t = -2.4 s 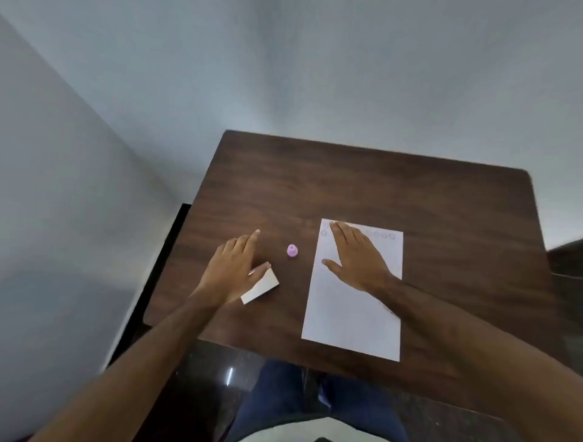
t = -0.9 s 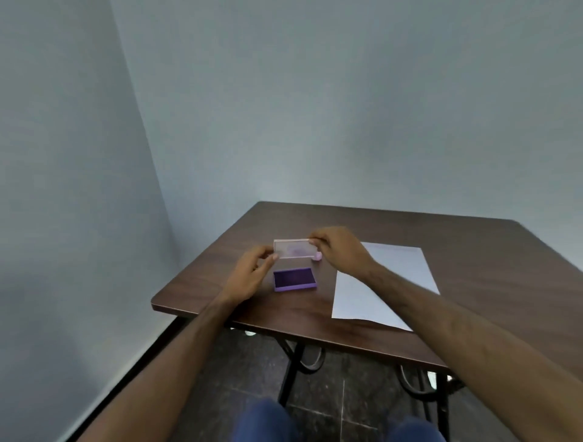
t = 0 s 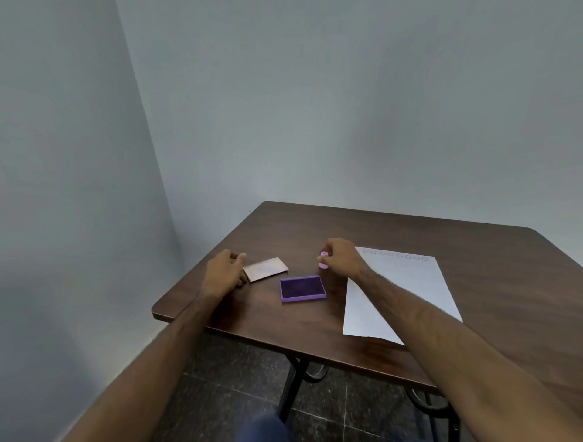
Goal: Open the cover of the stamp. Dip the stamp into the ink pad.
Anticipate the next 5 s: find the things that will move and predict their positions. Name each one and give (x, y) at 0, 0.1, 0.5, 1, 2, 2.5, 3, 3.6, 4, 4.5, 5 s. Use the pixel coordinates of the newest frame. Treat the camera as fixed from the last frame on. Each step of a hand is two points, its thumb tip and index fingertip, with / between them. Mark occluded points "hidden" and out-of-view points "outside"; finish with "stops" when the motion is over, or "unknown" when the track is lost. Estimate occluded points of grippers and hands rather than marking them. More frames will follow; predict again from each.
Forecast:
small pink stamp: (323, 259) (324, 258) (316, 248) (327, 238) (340, 276) (306, 278) (298, 283) stops
round pink stamp cap: (323, 266) (323, 266) (309, 247) (292, 250) (306, 261) stops
left hand: (243, 253)/(241, 262) (245, 252)/(240, 258) (311, 251)/(308, 241) (299, 256)/(294, 247) (306, 302)/(300, 262) (303, 300)/(293, 259) (301, 301)/(290, 256) stops
right hand: (320, 257)/(324, 255) (320, 258)/(324, 256) (313, 248)/(311, 247) (328, 242)/(325, 236) (345, 277)/(337, 273) (303, 280)/(304, 275) (297, 284)/(301, 280) (298, 284)/(302, 283) (298, 286)/(299, 284) (295, 287)/(300, 283) (299, 282)/(304, 283)

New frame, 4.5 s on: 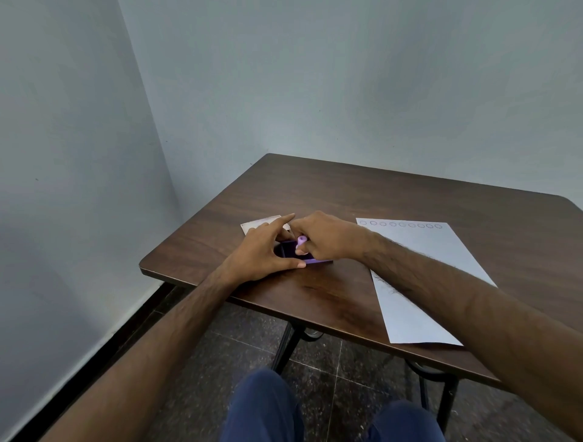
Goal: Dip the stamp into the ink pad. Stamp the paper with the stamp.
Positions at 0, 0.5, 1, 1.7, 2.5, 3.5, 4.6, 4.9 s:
small pink stamp: (302, 243) (304, 241) (402, 218) (452, 255) (385, 271) stops
white sheet of paper: (425, 277) (425, 277) (425, 277) (478, 312) (486, 315) stops
purple ink pad base: (303, 253) (301, 252) (318, 246) (309, 245) stops
left hand: (304, 264)/(293, 213) (305, 261)/(294, 210) (324, 256)/(328, 229) (367, 277)/(371, 273) (367, 280)/(362, 277) stops
right hand: (297, 248)/(304, 244) (303, 243)/(308, 245) (404, 216)/(397, 227) (446, 247)/(460, 260) (381, 270)/(385, 267) (380, 273)/(385, 272) stops

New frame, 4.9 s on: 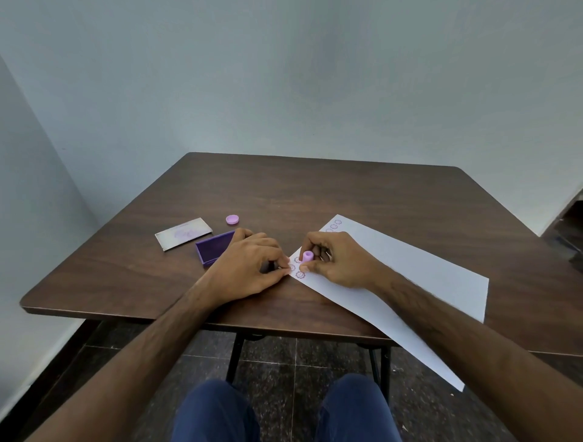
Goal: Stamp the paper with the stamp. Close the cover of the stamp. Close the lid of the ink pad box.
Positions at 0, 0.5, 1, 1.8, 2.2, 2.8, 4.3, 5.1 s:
white ink pad lid: (183, 234) (183, 234) (183, 234) (183, 234) (183, 234) (183, 234) (183, 234) (167, 227)
small pink stamp: (307, 259) (308, 260) (327, 229) (337, 199) (343, 194) (325, 171) (239, 191) hidden
round pink stamp cap: (232, 220) (232, 220) (232, 220) (232, 220) (243, 213) (262, 200) (242, 203) hidden
white sheet of paper: (394, 283) (394, 283) (394, 283) (369, 276) (362, 259) stops
left hand: (288, 270)/(286, 267) (288, 270)/(286, 268) (288, 270)/(285, 268) (245, 211)/(241, 201) (247, 218)/(245, 210) (266, 205)/(263, 183) (198, 201)/(192, 185) (161, 239)/(155, 230)
right hand: (303, 263)/(308, 258) (303, 266)/(309, 259) (324, 224)/(319, 229) (340, 201)/(335, 205) (343, 196)/(340, 200) (327, 178)/(322, 181) (240, 201)/(246, 197) (207, 217)/(200, 208)

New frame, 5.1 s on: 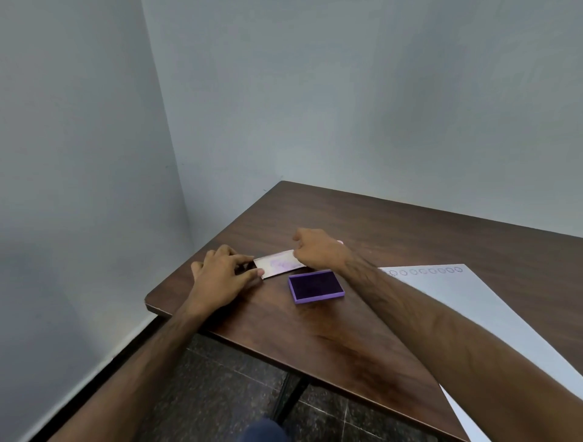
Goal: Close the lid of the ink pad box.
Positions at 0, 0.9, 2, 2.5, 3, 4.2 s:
white ink pad lid: (280, 263) (328, 260) (335, 277) (331, 276) (330, 287) (347, 310)
purple ink pad base: (316, 286) (316, 286) (318, 289) (315, 287) (316, 290) (325, 293)
left hand: (260, 267)/(253, 255) (284, 261)/(290, 250) (320, 308)/(305, 259) (313, 303)/(301, 247) (311, 302)/(308, 273) (318, 301)/(313, 280)
right hand: (303, 252)/(295, 242) (341, 246)/(332, 246) (346, 261)/(336, 261) (340, 259)/(332, 257) (343, 274)/(333, 275) (390, 289)/(378, 274)

